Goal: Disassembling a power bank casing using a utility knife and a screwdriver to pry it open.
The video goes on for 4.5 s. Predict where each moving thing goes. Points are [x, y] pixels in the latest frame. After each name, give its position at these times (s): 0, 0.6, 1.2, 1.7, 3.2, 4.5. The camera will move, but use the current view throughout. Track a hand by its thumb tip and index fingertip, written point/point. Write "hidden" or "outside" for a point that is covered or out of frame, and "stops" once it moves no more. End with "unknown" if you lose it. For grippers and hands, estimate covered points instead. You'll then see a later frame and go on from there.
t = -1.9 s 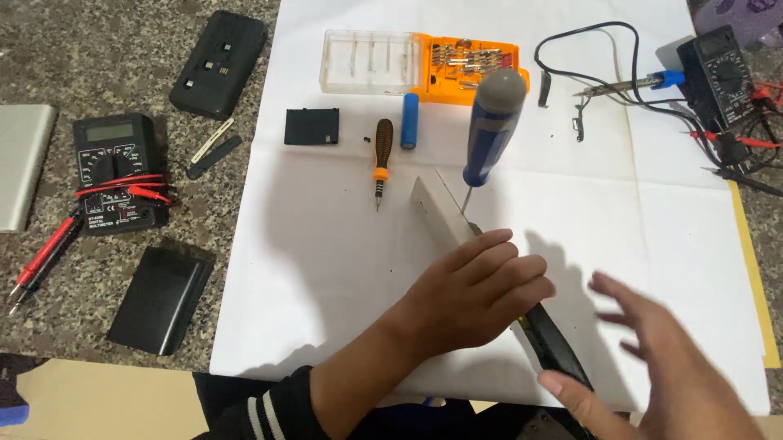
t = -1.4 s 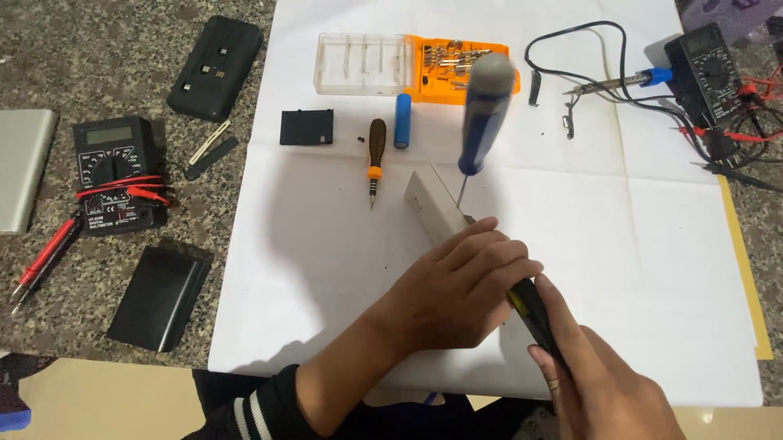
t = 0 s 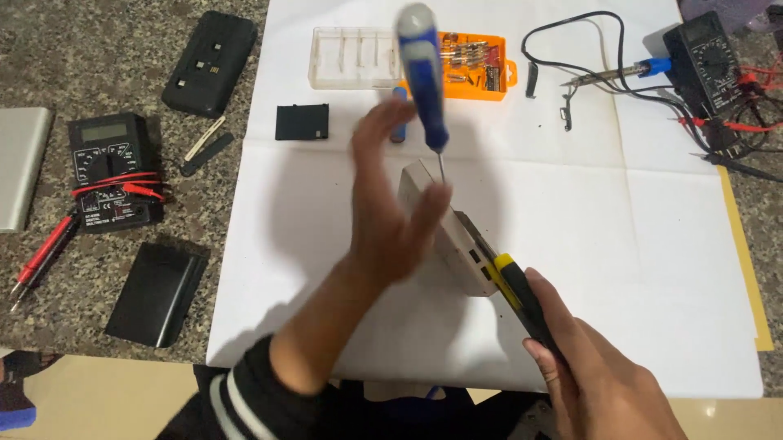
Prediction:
large blue and gray screwdriver: [428, 104] [431, 107] [431, 117] stops
yellow and black utility knife: [520, 296] [522, 299] [522, 292] [520, 299] [552, 357] [546, 342]
white power bank: [450, 235] [450, 235] [466, 245] [467, 247] [475, 255] [473, 256]
left hand: [442, 191]/[396, 115] [455, 140]/[466, 153] [457, 144]/[463, 145] [458, 137]/[466, 130] stops
right hand: [535, 354]/[537, 272] [534, 359]/[535, 274] [534, 368]/[533, 263] [536, 369]/[533, 272] [579, 410]/[571, 348] [554, 396]/[547, 328]

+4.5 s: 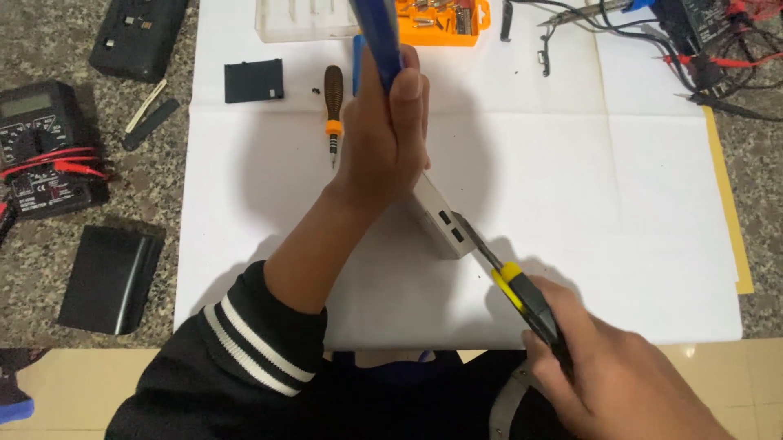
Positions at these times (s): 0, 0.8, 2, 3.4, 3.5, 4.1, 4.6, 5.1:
large blue and gray screwdriver: [385, 55] [392, 54] [395, 36] [406, 46] [401, 44] [383, 40] [389, 51] [392, 47]
small orange and black screwdriver: [334, 112] [334, 112] [334, 112] outside [46, 269] [500, 146] [482, 152] [482, 147]
right hand: [533, 351]/[527, 284] [531, 346]/[533, 301] [574, 335]/[599, 231] outside [124, 370]/[10, 237] [588, 22]/[594, 127] [522, 60]/[545, 138] [526, 54]/[551, 129]

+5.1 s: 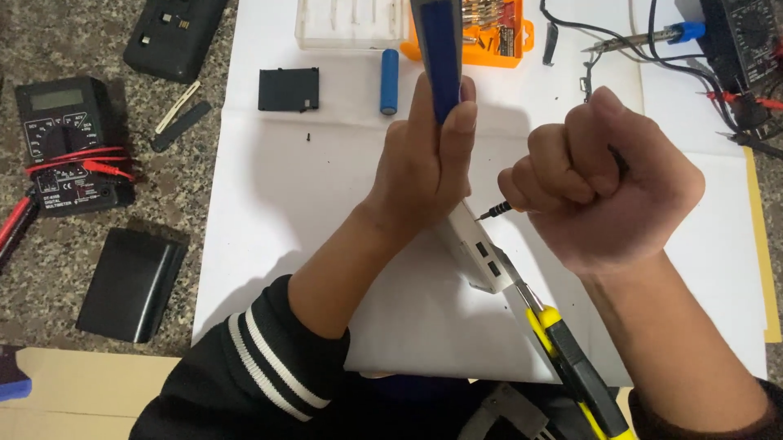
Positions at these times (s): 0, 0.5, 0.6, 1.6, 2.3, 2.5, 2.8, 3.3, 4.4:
large blue and gray screwdriver: [444, 76] [452, 80] [449, 81] [448, 84] [446, 77] [447, 75] [444, 72] [445, 71] [467, 80]
small orange and black screwdriver: [541, 196] [536, 180] [535, 180] [536, 173] [554, 188] [658, 133] [620, 189] stops
right hand: [595, 103]/[609, 178] [543, 114]/[591, 163] [549, 111]/[593, 161] [480, 158]/[538, 204] [586, 151]/[603, 183] [614, 128]/[627, 137] [588, 193]/[607, 152] [577, 388]/[569, 329] [582, 352]/[560, 376]

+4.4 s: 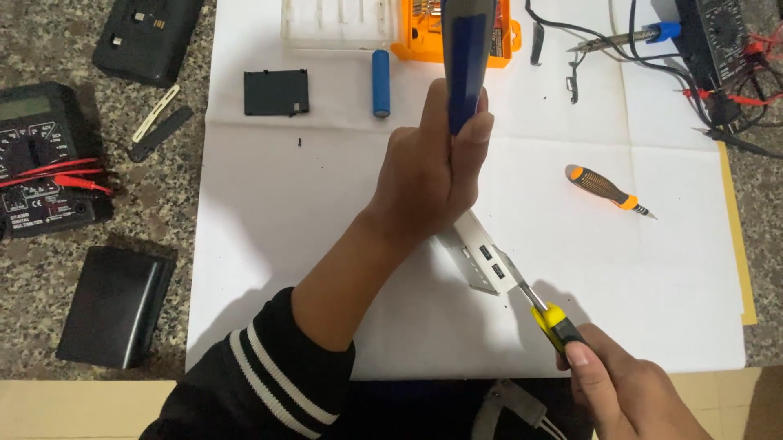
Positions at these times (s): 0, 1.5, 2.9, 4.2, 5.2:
yellow and black utility knife: [563, 332] [558, 335] [561, 332] [567, 315] [544, 289]
right hand: [576, 346]/[555, 370] [558, 358]/[587, 357] [561, 352]/[578, 365] [585, 326]/[582, 382] [555, 302]/[556, 360]

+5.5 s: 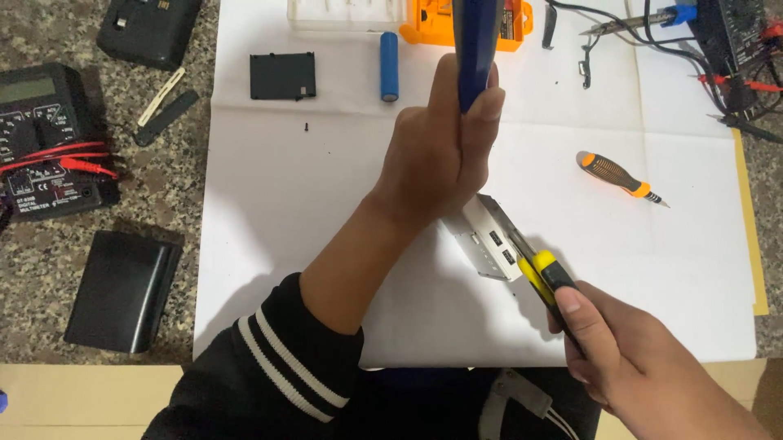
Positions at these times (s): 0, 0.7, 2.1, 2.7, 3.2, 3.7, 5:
large blue and gray screwdriver: [473, 59] [477, 60] [480, 77] [469, 67] [468, 71] [472, 74] [462, 74]
yellow and black utility knife: [553, 281] [564, 301] [560, 310] [572, 310] [565, 325] [563, 322] [566, 350]
left hand: [493, 100]/[491, 82] [496, 103]/[494, 85] [504, 119]/[494, 91] [495, 106]/[494, 85] [494, 110]/[495, 92] [496, 111]/[497, 92] [491, 106]/[491, 98]
right hand: [566, 291]/[553, 343] [575, 311]/[575, 366] [551, 335]/[601, 333] [582, 324]/[568, 355] [577, 341]/[559, 380] [573, 339]/[565, 335] [587, 359]/[543, 385]

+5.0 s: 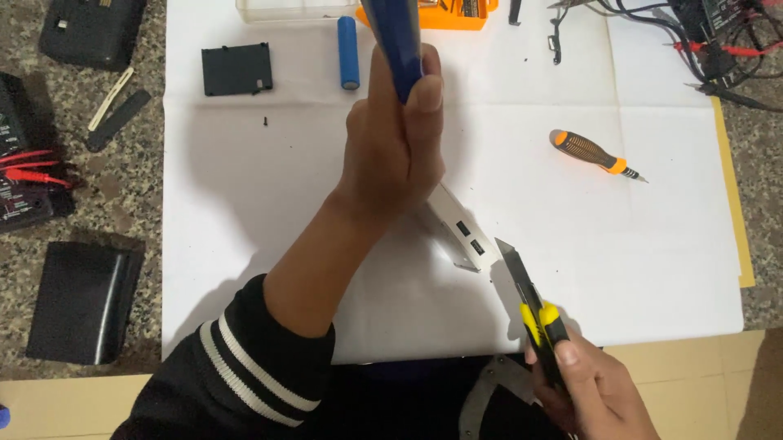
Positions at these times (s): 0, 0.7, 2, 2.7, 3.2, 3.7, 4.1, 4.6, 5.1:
large blue and gray screwdriver: [403, 54] [405, 53] [415, 40] [415, 37] [416, 39] [417, 41] [420, 45] [412, 46] [412, 45]
yellow and black utility knife: [546, 335] [542, 336] [537, 255] [531, 258] [540, 275] [546, 293] [533, 299] [535, 298] [556, 309]
left hand: [433, 86]/[440, 78] [432, 81]/[439, 85] [435, 77]/[445, 63] [433, 74]/[445, 61] [435, 78]/[444, 64] [443, 79]/[448, 64] [444, 81]/[447, 65] [444, 82]/[445, 55] [442, 81]/[444, 55]
right hand: [565, 343]/[524, 371] [559, 343]/[510, 352] [544, 306]/[541, 217] [538, 309]/[539, 225] [550, 321]/[557, 245] [555, 335]/[562, 263] [537, 321]/[547, 263] [541, 327]/[549, 262] [557, 352]/[566, 278]

